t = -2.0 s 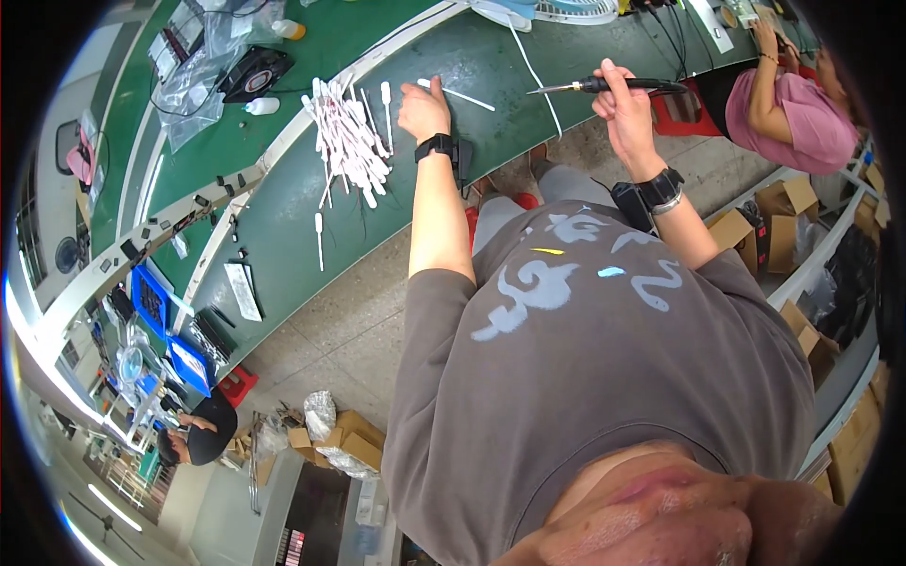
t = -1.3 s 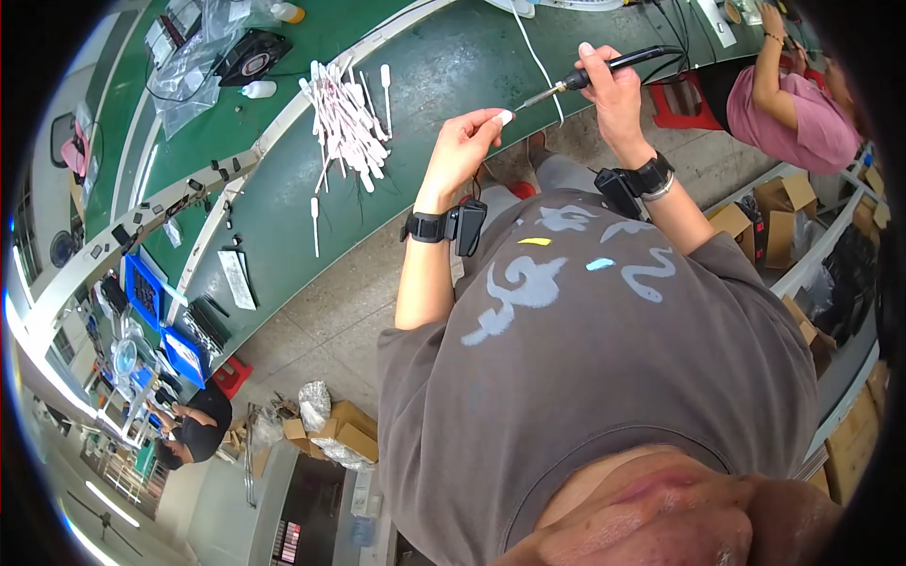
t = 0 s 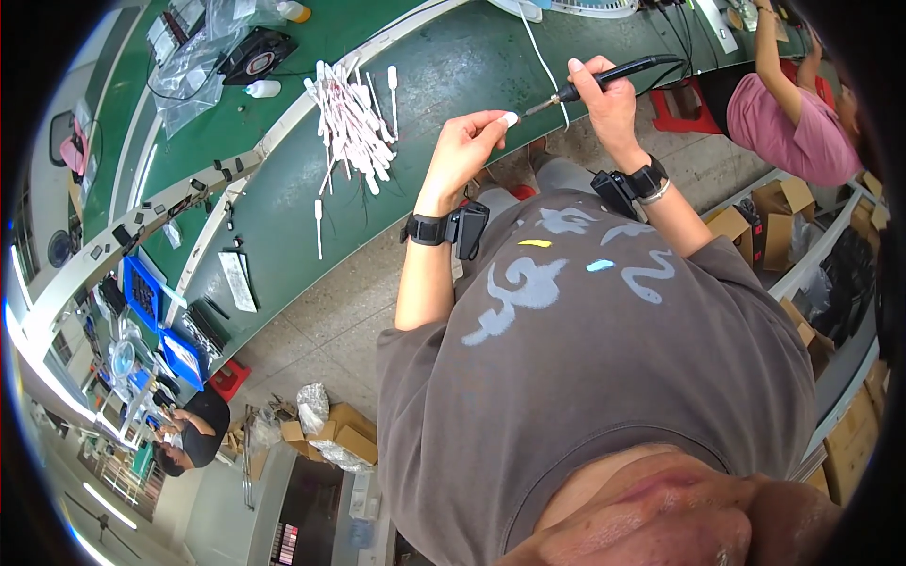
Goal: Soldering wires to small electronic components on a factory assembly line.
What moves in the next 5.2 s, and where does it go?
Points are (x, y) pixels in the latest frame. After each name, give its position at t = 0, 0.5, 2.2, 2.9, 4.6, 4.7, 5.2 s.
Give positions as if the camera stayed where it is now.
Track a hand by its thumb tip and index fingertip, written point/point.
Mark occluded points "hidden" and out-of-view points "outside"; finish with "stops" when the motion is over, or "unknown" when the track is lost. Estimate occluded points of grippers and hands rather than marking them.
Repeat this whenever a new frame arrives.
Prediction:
black soldering iron: (582, 88) (583, 82) hidden (596, 78) (597, 89) (600, 88) (543, 63)
white plastic stick with oval head: (504, 123) (505, 123) (504, 127) (502, 125) (296, 228) stops
white plastic stick with oval head: (394, 100) (394, 100) (394, 100) (394, 100) (397, 72) (397, 70) (416, 77)
left hand: (509, 123)/(512, 123) (510, 122)/(510, 124) (506, 126)/(510, 127) (505, 125)/(516, 126) (409, 77)/(400, 74) (409, 77)/(400, 75) (424, 79)/(412, 71)

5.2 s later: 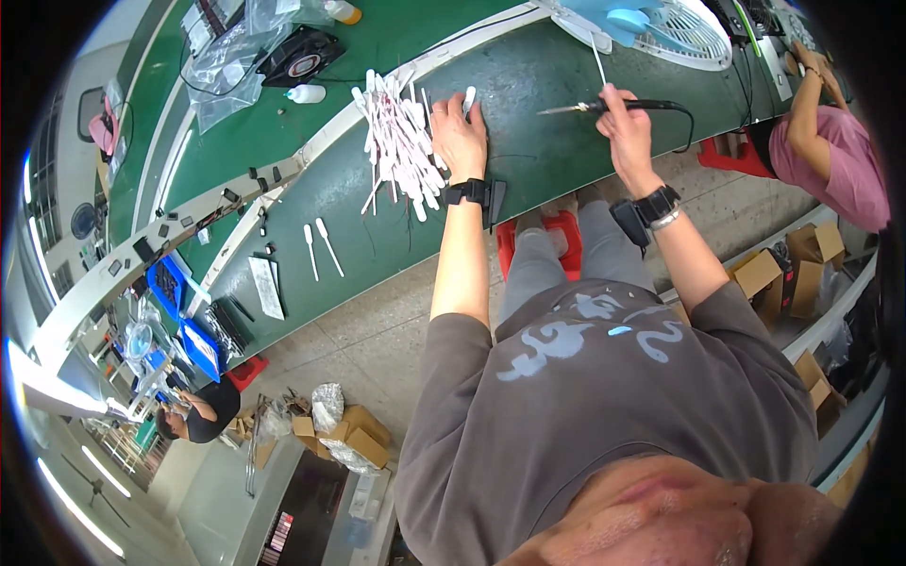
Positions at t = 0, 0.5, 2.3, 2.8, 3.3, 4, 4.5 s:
black soldering iron: (603, 106) (556, 78) (560, 73) (560, 74) (567, 73) (577, 67) (585, 66)
white plastic stick with oval head: (467, 103) (491, 109) (496, 109) (497, 109) (492, 110) (485, 111) (506, 132)
left hand: (476, 107)/(463, 96) (498, 115)/(492, 104) stops
right hand: (611, 89)/(606, 102) (561, 56)/(558, 72) (561, 52)/(559, 69) (562, 52)/(559, 69) (575, 52)/(570, 66) (586, 49)/(581, 62) (594, 48)/(586, 58)

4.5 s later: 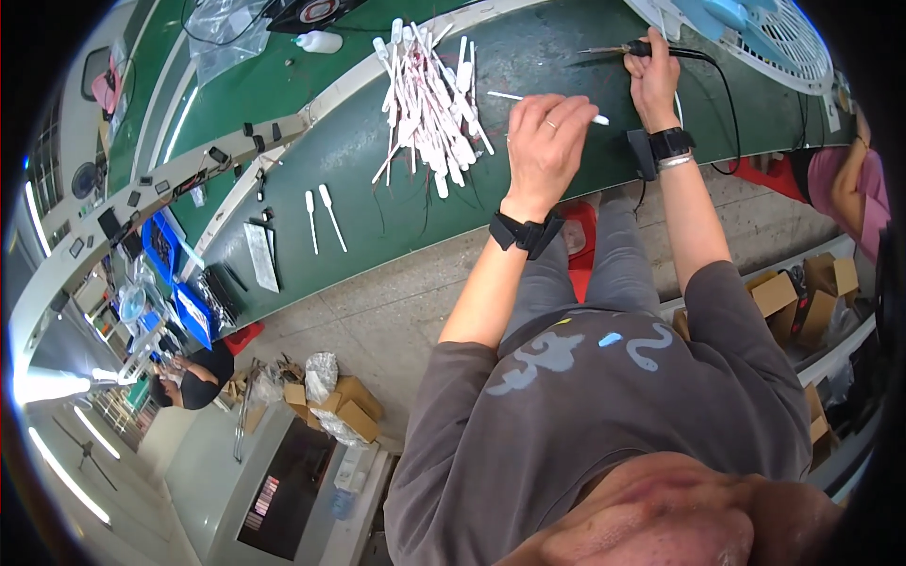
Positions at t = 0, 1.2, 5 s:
black soldering iron: (640, 50) (636, 45) (645, 68)
white plastic stick with oval head: (549, 108) (318, 212) (331, 221)
left hand: (581, 121)/(590, 110) (317, 199)/(308, 197) (574, 102)/(572, 89)
right hand: (652, 32)/(642, 41) (649, 30)/(639, 42) (649, 44)/(644, 61)

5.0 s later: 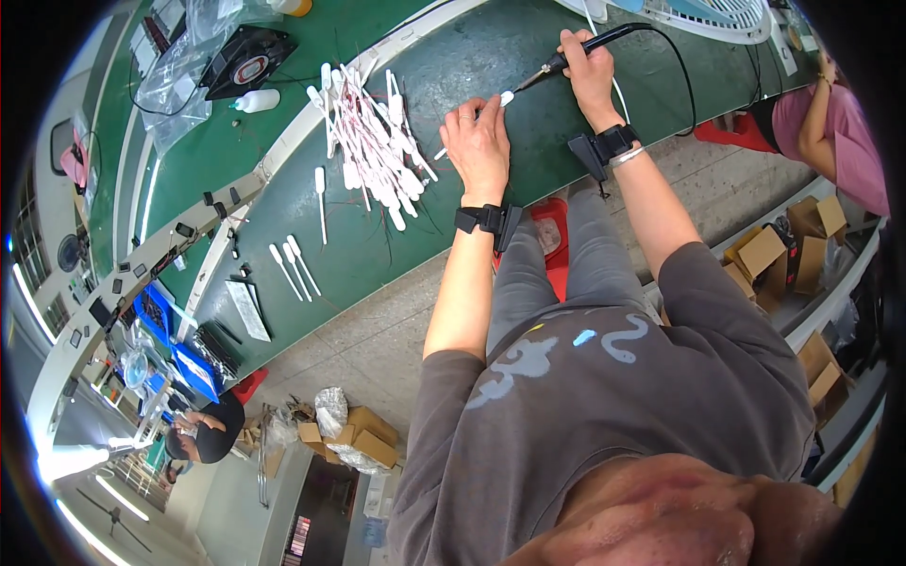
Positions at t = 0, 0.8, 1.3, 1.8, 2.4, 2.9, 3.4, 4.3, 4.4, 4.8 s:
black soldering iron: (566, 59) (584, 50) (586, 50) (567, 41) (556, 81) (566, 78) (573, 86) (565, 87) (560, 86) (569, 57)
white plastic stick with oval head: (477, 123) (452, 118) (453, 154) (464, 134) (499, 128) (524, 117) (537, 116) (520, 129) (514, 129) (453, 152)
left hand: (501, 112)/(497, 100) (461, 122)/(452, 115) (456, 139)/(428, 113) (474, 136)/(460, 110) (509, 132)/(499, 115) (519, 130)/(513, 117) (523, 131)/(524, 116) (523, 139)/(512, 120) (521, 136)/(510, 118) (467, 149)/(453, 133)
right hand: (565, 34)/(565, 53) (592, 29)/(588, 42) (592, 28)/(588, 43) (579, 44)/(563, 36) (534, 99)/(519, 63) (548, 98)/(529, 70) (555, 103)/(536, 82) (550, 102)/(534, 87) (546, 101)/(531, 87) (545, 62)/(534, 46)

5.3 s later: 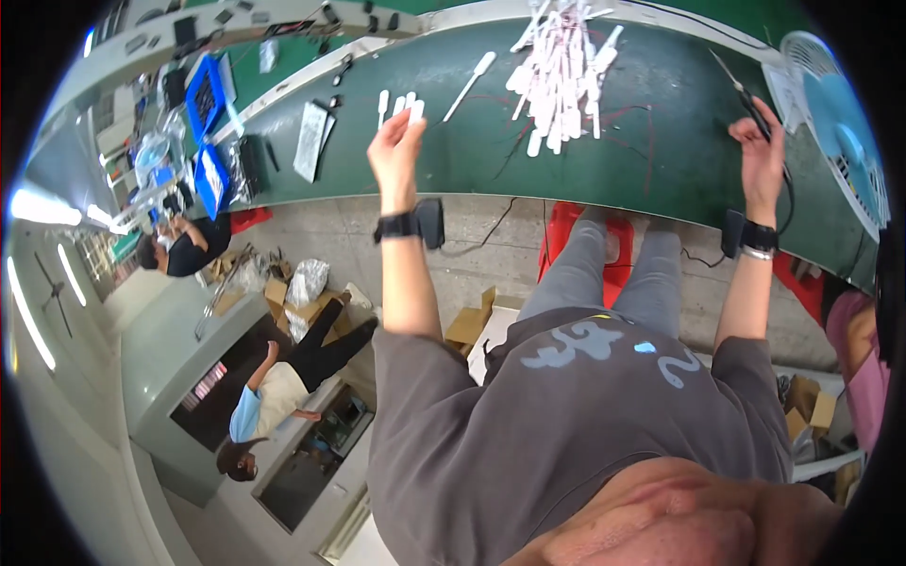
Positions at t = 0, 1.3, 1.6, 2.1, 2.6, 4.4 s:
black soldering iron: (752, 109) (763, 113) (763, 113) (762, 134) (752, 137) (733, 142)
white plastic stick with oval head: (413, 119) (421, 109) (433, 123) stops
white plastic stick with oval head: (470, 85) (470, 85) (478, 74) (464, 80) (644, 132) (650, 134)
left hand: (422, 124)/(411, 112) (421, 113)/(412, 105) (462, 81)/(455, 73) (478, 81)/(469, 74) (657, 143)/(664, 128) (652, 142)/(656, 129)
right hand: (777, 128)/(750, 99) (795, 139)/(764, 106) (793, 138)/(766, 107) (779, 138)/(758, 118) (765, 129)/(751, 128) (741, 122)/(729, 136)

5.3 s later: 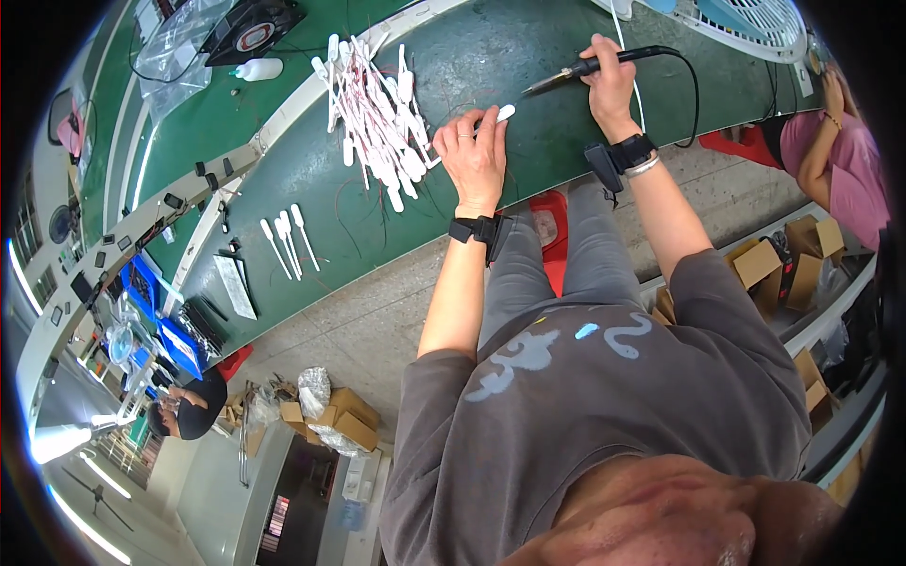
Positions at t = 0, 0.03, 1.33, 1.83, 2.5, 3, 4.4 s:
black soldering iron: (589, 65) (592, 64) (601, 50) (601, 51) (601, 53) (597, 55) (586, 62)
white plastic stick with oval head: (477, 130) (478, 131) (302, 231) (291, 223) (291, 223) (291, 223) hidden
white plastic stick with oval head: hidden hidden hidden hidden (318, 52) (290, 83) (301, 84)
left hand: (500, 124)/(495, 109) (499, 124)/(494, 109) (309, 203)/(296, 203) (341, 143)/(336, 140) (330, 52)/(317, 56) (286, 68)/(280, 62) (284, 72)/(292, 67)
right hand: (597, 39)/(588, 55) (601, 38)/(590, 54) (619, 31)/(600, 41) unknown

